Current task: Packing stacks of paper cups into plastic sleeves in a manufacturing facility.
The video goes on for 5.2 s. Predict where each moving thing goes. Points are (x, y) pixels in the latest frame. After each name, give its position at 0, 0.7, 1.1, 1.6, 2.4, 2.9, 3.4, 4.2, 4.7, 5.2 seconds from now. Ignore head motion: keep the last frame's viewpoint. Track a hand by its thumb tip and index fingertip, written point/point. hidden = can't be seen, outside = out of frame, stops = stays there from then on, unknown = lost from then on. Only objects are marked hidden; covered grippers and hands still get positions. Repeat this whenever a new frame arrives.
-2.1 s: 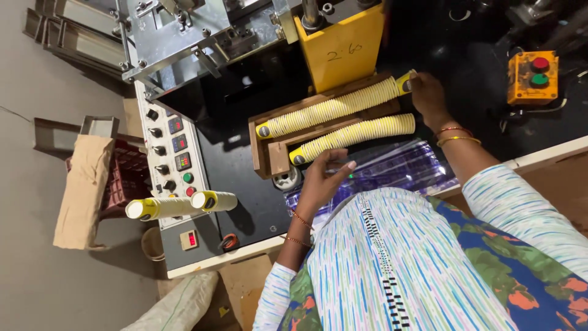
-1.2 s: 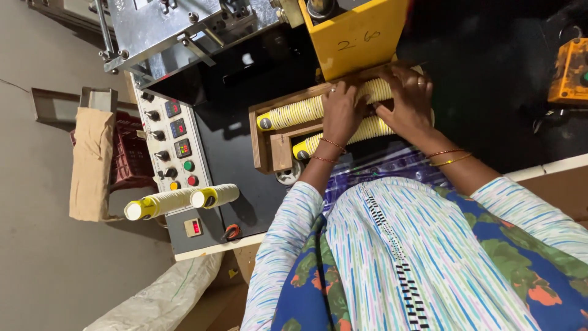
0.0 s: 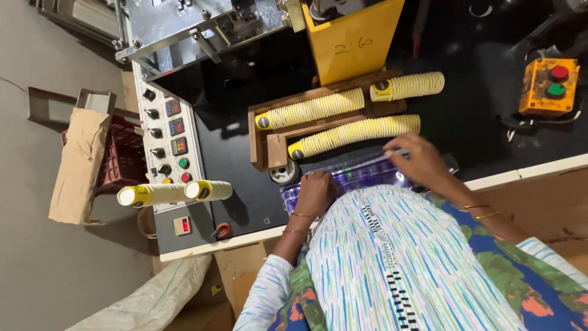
yellow paper cup stack: (310, 109) (310, 109) (310, 109) (310, 109) (310, 109) (310, 109) (310, 109) (321, 161) (355, 183) (369, 188)
clear and purple plastic sleeve: (363, 169) (368, 175) (367, 177) (367, 185) (362, 178) (358, 180) (350, 177) (305, 176) (315, 139) (308, 109)
left hand: (334, 187)/(331, 184) (334, 180)/(331, 184) (339, 178)/(332, 190) (362, 197)/(352, 192) (365, 186)/(340, 193) (349, 183)/(341, 170) (334, 166)/(335, 161) (287, 152)/(287, 144) (317, 116)/(311, 99) (298, 100)/(301, 82)
right hand: (388, 159)/(387, 152) (394, 176)/(392, 167) (388, 171)/(391, 161) (365, 186)/(363, 171) (367, 178)/(373, 175) (368, 176)/(372, 176) (349, 197)/(360, 198) (351, 160)/(351, 145) (336, 150)/(323, 94) (350, 174)/(339, 110)

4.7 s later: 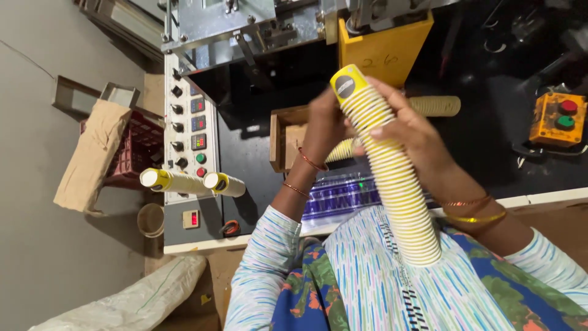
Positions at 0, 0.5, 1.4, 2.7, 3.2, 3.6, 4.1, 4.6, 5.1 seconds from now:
yellow paper cup stack: (390, 167) (417, 179) (390, 199) (403, 186) (396, 181) (487, 163) (381, 192) (362, 208) (332, 235)
clear and purple plastic sleeve: (347, 129) (356, 90) (341, 141) (408, 169) (408, 166) (472, 170) (379, 176) (367, 180) (345, 191)
left hand: (356, 103)/(353, 85) (351, 74)/(360, 55) (391, 235)/(398, 228) (398, 166)/(408, 132) (404, 165)/(405, 149) (367, 136)/(373, 127) (385, 158)/(384, 152) (355, 159)/(351, 146) (343, 176)/(332, 165)
right hand: (382, 127)/(371, 76) (395, 150)/(386, 91) (436, 265)/(414, 211) (437, 179)/(432, 156) (456, 147)/(447, 147) (393, 148)/(392, 135) (389, 148)/(395, 147) (381, 144)/(379, 140) (348, 162)/(345, 154)

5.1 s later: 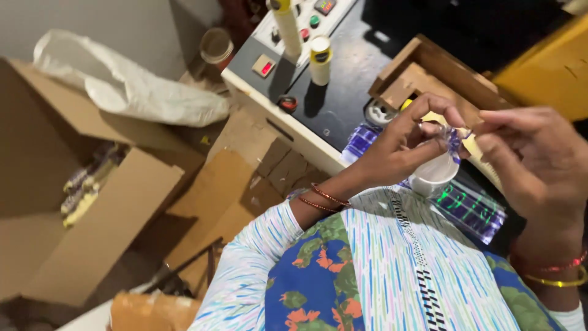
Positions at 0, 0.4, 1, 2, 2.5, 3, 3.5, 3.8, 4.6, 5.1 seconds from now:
yellow paper cup stack: (435, 173) (451, 153) (78, 137) hidden hidden hidden hidden hidden hidden hidden
short yellow paper cup stack: (557, 157) (557, 157) (557, 157) (557, 157) (557, 157) (557, 157) (557, 157) (557, 157) (459, 89) (478, 90)
long yellow paper cup stack: hidden hidden hidden outside outside outside outside (553, 209) (519, 172) (530, 160)
clear and purple plastic sleeve: (443, 156) (453, 149) (78, 137) hidden hidden hidden hidden hidden hidden hidden
left hand: (451, 144)/(455, 125) (453, 170)/(453, 123) (173, 119)/(161, 105) (370, 151)/(372, 145) (418, 152)/(418, 142) outside (441, 212)/(489, 192) (452, 170)/(498, 153) (457, 140)/(489, 124) (457, 133)/(488, 118)

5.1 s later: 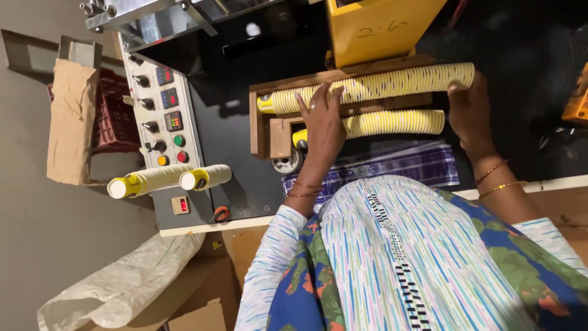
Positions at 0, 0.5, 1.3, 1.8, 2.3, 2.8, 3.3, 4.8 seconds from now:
short yellow paper cup stack: (294, 100) (305, 99) (322, 111) stops
long yellow paper cup stack: (404, 82) (426, 76) (466, 90) stops
clear and purple plastic sleeve: hidden hidden (379, 163) (367, 171) (364, 171) (369, 177) (369, 187) (391, 209)
left hand: (331, 116)/(338, 87) (372, 101)/(366, 86) (346, 167)/(335, 165) (344, 160)/(336, 157) (348, 163)/(340, 156) (330, 193)/(321, 182) (290, 221)/(294, 210) (378, 205)/(371, 206)
right hand: (453, 82)/(460, 70) (383, 102)/(380, 75) (425, 155)/(427, 147) (384, 176)/(384, 164) (369, 174)/(369, 162) (405, 166)/(410, 158) (438, 150)/(437, 139) (385, 194)/(381, 181)

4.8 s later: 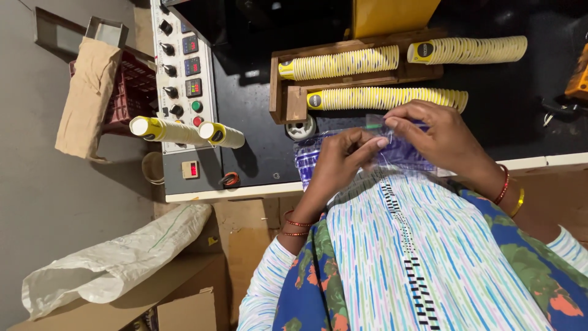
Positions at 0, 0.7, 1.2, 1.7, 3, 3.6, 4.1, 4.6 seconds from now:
short yellow paper cup stack: (338, 63) (338, 63) (338, 63) (338, 63) (338, 63) (338, 63) (355, 98) (392, 134)
clear and purple plastic sleeve: (395, 149) (398, 147) (396, 148) (396, 148) (390, 141) (354, 135) (317, 131) (343, 86)
left hand: (384, 146)/(376, 153) (385, 147)/(373, 158) (389, 154)/(375, 161) (389, 147)/(381, 151) (388, 131)/(379, 116) (322, 104)/(322, 102) (313, 96)/(310, 91) (339, 32)/(337, 16)
right hand: (391, 128)/(386, 121) (397, 129)/(396, 122) (394, 135)/(401, 132) (395, 133)/(400, 129) (405, 126)/(409, 127) (385, 101)/(396, 101) (395, 102)/(398, 88) (389, 87)/(373, 31)

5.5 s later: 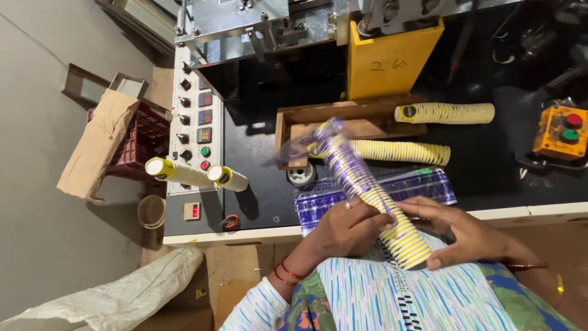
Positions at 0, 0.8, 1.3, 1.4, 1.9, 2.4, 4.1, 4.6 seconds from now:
short yellow paper cup stack: (369, 193) (395, 217) (368, 181) (358, 175) (370, 160) (372, 160) (357, 177) (207, 266)
clear and purple plastic sleeve: (338, 158) (394, 201) (379, 167) (366, 160) (373, 149) (380, 163) (365, 178) (234, 232)
left hand: (387, 228)/(390, 216) (400, 192)/(393, 167) (361, 186)/(376, 197) (344, 159)/(365, 152) (363, 170)/(381, 148) (373, 178)/(389, 168) (348, 168)/(343, 154) (241, 239)/(220, 230)
right hand: (427, 262)/(396, 204) (385, 204)/(386, 190) (428, 137)/(424, 127) (421, 163)/(418, 153) (401, 159)/(396, 119) (405, 193)/(393, 176) (384, 179)/(394, 182) unknown

